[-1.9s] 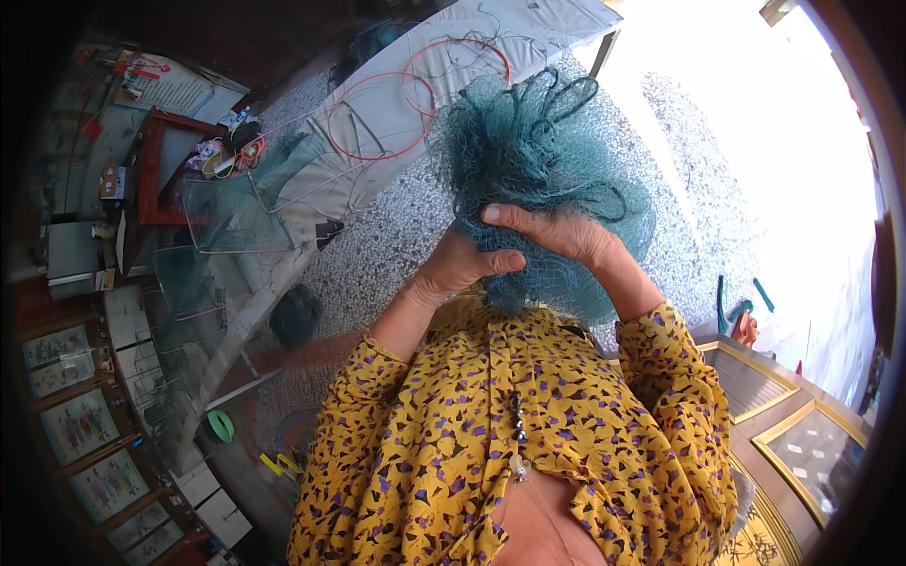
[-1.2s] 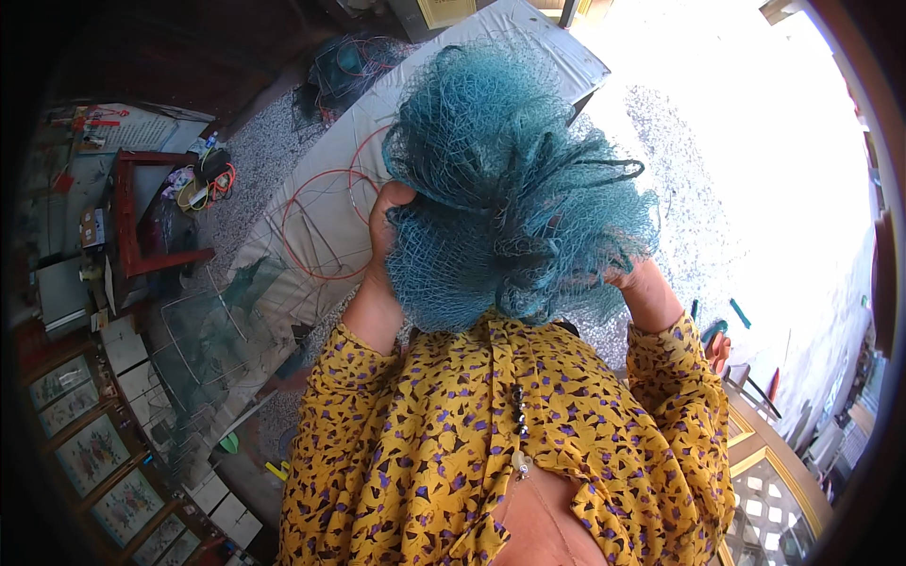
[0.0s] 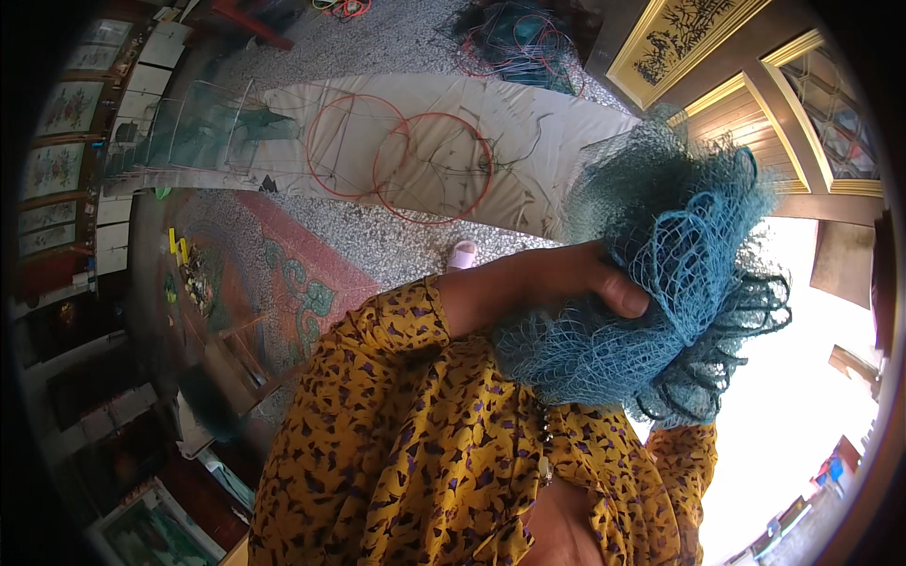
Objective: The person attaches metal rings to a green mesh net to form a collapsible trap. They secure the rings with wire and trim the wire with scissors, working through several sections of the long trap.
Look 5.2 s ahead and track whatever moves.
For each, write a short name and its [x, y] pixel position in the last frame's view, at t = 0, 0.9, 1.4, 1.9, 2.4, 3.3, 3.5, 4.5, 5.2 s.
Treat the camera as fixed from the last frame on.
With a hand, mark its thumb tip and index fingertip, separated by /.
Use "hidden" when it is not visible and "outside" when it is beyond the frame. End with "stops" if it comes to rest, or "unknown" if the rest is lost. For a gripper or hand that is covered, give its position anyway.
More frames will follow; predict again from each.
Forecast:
teal mesh net bundle: [658, 276] [636, 262] [586, 198] [552, 198] [542, 189] [515, 96] [529, 109] [605, 194] [610, 207]
red ring: [432, 168] [429, 179] [411, 159] [380, 176] [357, 141] [251, 103] [218, 95] hidden outside
red ring: [358, 144] [358, 144] [335, 141] [297, 158] [282, 147] [230, 130] [199, 122] [123, 99] [181, 103]
dark tie cord: [531, 141] [474, 185] [463, 153] [428, 152] [417, 155] [361, 131] [339, 150] outside [459, 63]
rectangular metal wire frame: [213, 135] [213, 135] [213, 135] hidden hidden hidden hidden [75, 194] [117, 155]
left hand: [641, 314]/[655, 294] [439, 175]/[429, 166] [481, 176]/[482, 163] [455, 223]/[446, 204] [426, 222]/[449, 190] [552, 208]/[426, 107] [551, 293]/[413, 119] unknown
right hand: [630, 258]/[605, 237] [520, 174]/[504, 154] [453, 144]/[464, 149] [441, 196]/[448, 200] [410, 157]/[406, 155] [313, 98]/[335, 104] [285, 70]/[331, 85] outside [486, 5]/[534, 32]

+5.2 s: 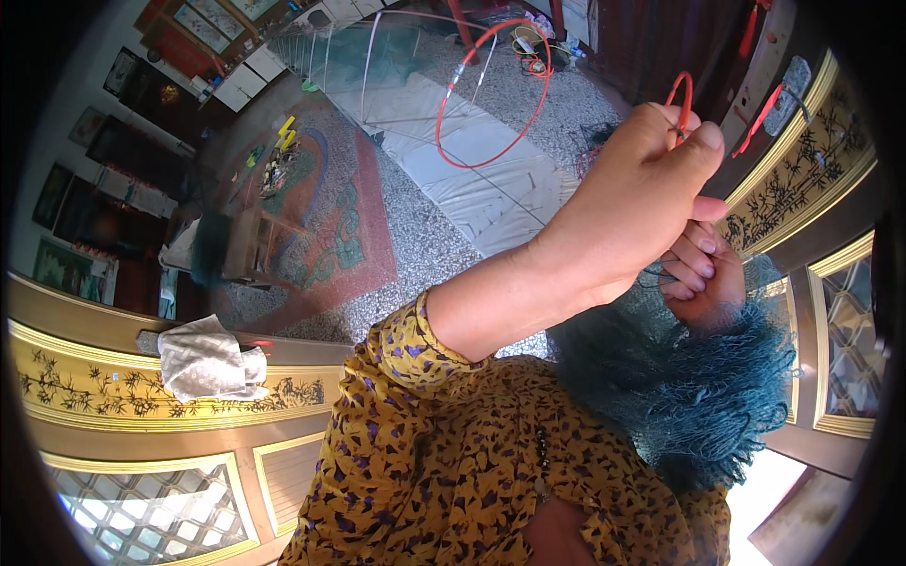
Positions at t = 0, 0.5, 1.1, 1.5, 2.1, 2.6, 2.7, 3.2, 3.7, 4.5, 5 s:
teal mesh net bundle: [679, 375] [668, 353] [684, 314] [704, 305] [627, 249] [520, 236] [521, 242] [521, 247] [530, 269] [534, 229] [516, 242]
red ring: [677, 127] [623, 185] [601, 164] [621, 155] hidden hidden hidden hidden [533, 214] [543, 217] [549, 219]
red ring: [493, 93] [512, 132] [502, 137] [532, 134] [514, 143] hidden hidden hidden hidden hidden hidden
dark tie cord: [663, 233] [647, 260] [580, 256] hidden hidden hidden hidden hidden hidden [561, 286] hidden
rectangular metal wire frame: [418, 71] [426, 94] [425, 106] [422, 106] [416, 105] [410, 104] [410, 112] [406, 111] [414, 111] hidden hidden
left hand: [710, 123]/[703, 137] [596, 223]/[608, 221] [687, 337]/[661, 237] [699, 397]/[721, 258] [615, 185]/[583, 158] [421, 169]/[414, 164] [438, 181]/[437, 172] [420, 200]/[412, 171] [539, 248]/[624, 207] [583, 136]/[602, 118] [566, 158]/[577, 131]
right hand: [701, 207]/[713, 247] [679, 210]/[681, 240] [647, 174]/[652, 199] [656, 176]/[652, 192] [652, 243]/[630, 241] [586, 274]/[558, 259] [572, 267]/[551, 261] [574, 291]/[557, 282] [568, 286]/[559, 276] [556, 299]/[565, 320] [580, 282]/[593, 277]

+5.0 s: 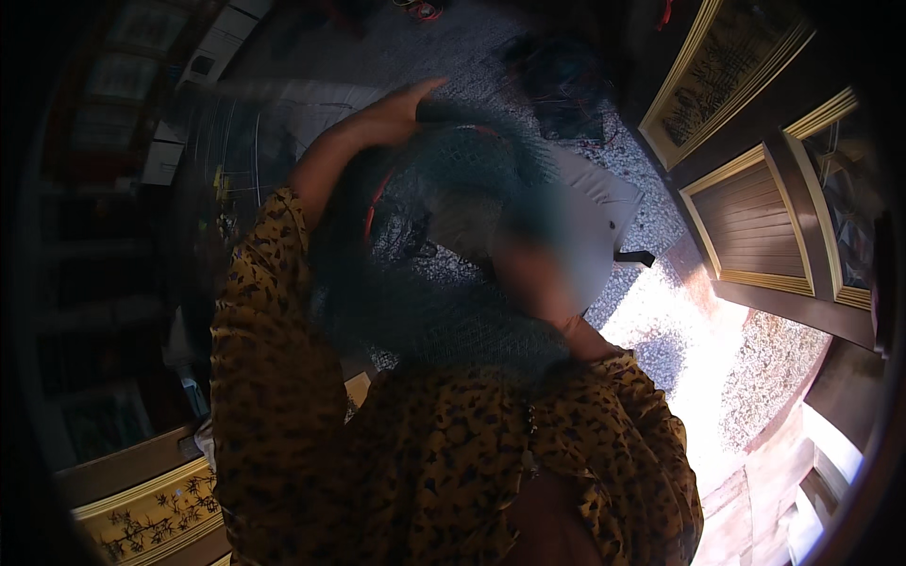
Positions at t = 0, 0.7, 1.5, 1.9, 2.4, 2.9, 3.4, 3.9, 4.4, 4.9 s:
teal mesh net bundle: [432, 226] [400, 202] [414, 172] [424, 165] [429, 175] [456, 179] stops
red ring: [446, 198] [469, 161] [488, 176] [486, 180] [499, 205] [509, 184] [502, 192] [515, 193] [521, 201] [518, 191]
dark tie cord: hidden hidden [534, 245] [541, 245] [548, 261] [610, 228] [594, 239] stops
rectangular metal wire frame: hidden [276, 152] [267, 138] [260, 143] [285, 133] hidden hidden hidden hidden [347, 147]
left hand: [438, 126]/[443, 87] [436, 355]/[489, 297] [494, 295]/[511, 263] [465, 252]/[467, 238] [449, 266]/[451, 250] [523, 296]/[529, 288] [555, 201]/[532, 187] [503, 137]/[488, 121] [555, 160]/[549, 145] [578, 214]/[569, 194]
right hand: [504, 250]/[516, 238] [518, 194]/[536, 175] [558, 193]/[558, 212] [564, 205]/[552, 221] [569, 239]/[560, 240] [671, 266]/[663, 266] [646, 275]/[640, 270] stops

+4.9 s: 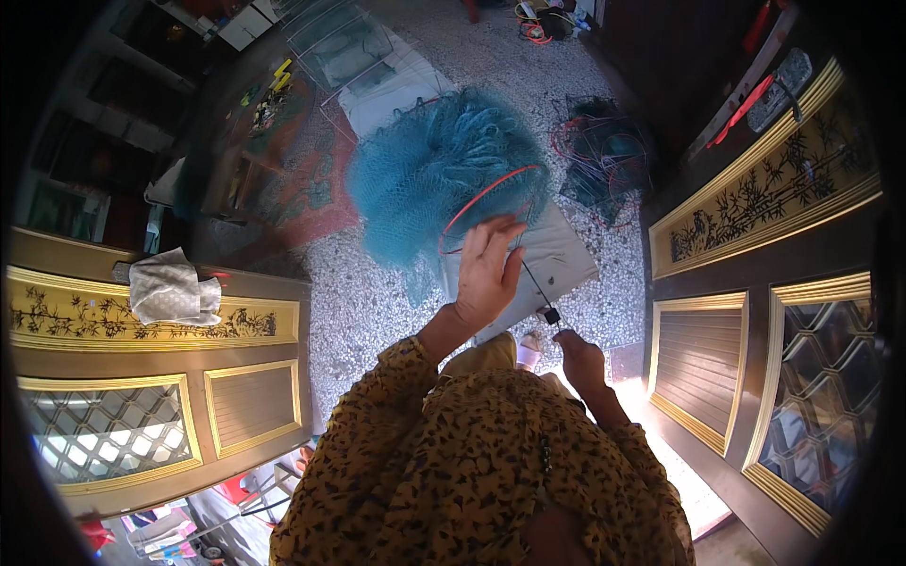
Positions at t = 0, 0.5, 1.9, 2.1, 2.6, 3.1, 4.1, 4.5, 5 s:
red ring: [493, 212] [492, 205] [485, 244] [485, 242] [493, 233] [494, 230] stops
left hand: [519, 245]/[518, 223] [521, 246]/[521, 238] [511, 288]/[516, 285] [514, 285]/[519, 284] [522, 276]/[524, 269] [487, 299]/[493, 283] [522, 307]/[520, 301] [528, 302]/[531, 297] [528, 294]/[530, 294]
right hand: [567, 342]/[560, 339] [567, 338]/[561, 336] [517, 292]/[527, 291] [560, 284]/[566, 290] [550, 347]/[543, 350] [500, 323]/[511, 323] [537, 279]/[541, 279] [542, 280]/[546, 282] [538, 292]/[537, 298]

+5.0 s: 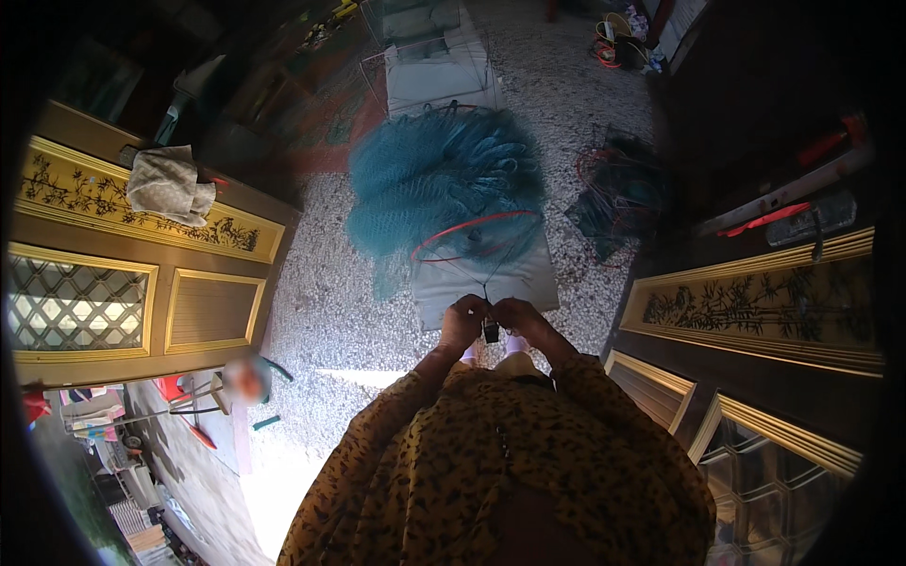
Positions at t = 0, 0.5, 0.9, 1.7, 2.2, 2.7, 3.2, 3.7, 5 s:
dark tie cord: [487, 303] [475, 315] [474, 331] [473, 325] [466, 337] [473, 334] [479, 315] [469, 312] [490, 301]
left hand: [485, 307]/[486, 308] [459, 325]/[462, 326] [461, 370]/[463, 369] [465, 379]/[469, 377] [452, 384]/[454, 384] [457, 384]/[454, 382] [465, 374]/[471, 367] [486, 324]/[489, 321] [493, 307]/[492, 305]
right hand: [495, 310]/[492, 314] [523, 318]/[524, 312] [506, 353]/[504, 352] [479, 350]/[470, 358] [475, 371]/[473, 379] [483, 366]/[485, 368] [483, 344]/[484, 344] [477, 334]/[486, 336] [500, 308]/[503, 312]

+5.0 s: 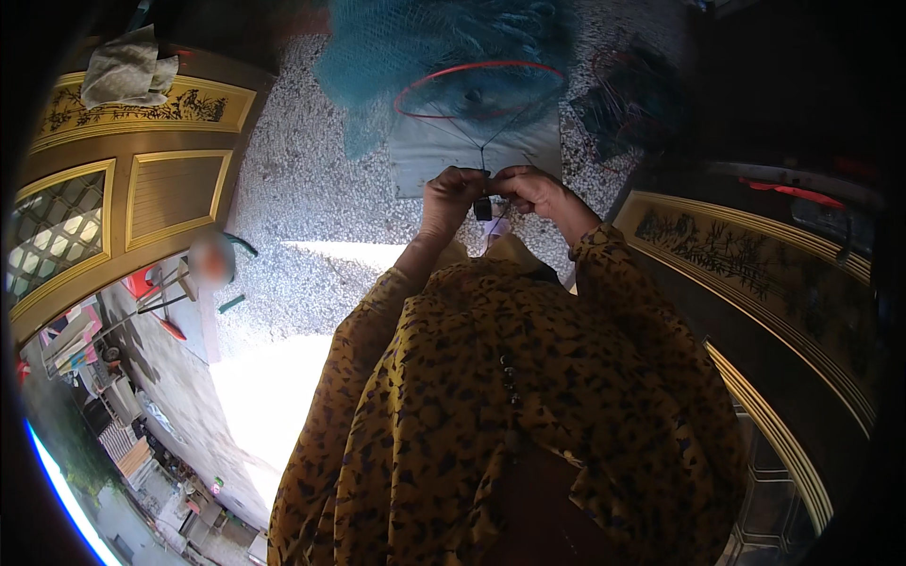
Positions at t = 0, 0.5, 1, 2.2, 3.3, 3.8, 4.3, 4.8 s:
dark tie cord: [484, 173] [477, 188] [473, 194] [511, 141] hidden hidden hidden hidden
left hand: [481, 182]/[479, 180] [459, 217]/[460, 213] [469, 221]/[470, 216] [617, 46]/[618, 40] outside outside unknown
right hand: [489, 186]/[492, 190] [491, 194]/[491, 191] [557, 165]/[551, 166] [671, 166]/[670, 168] [691, 112]/[694, 122] [652, 43]/[659, 51] [664, 2]/[668, 8] outside

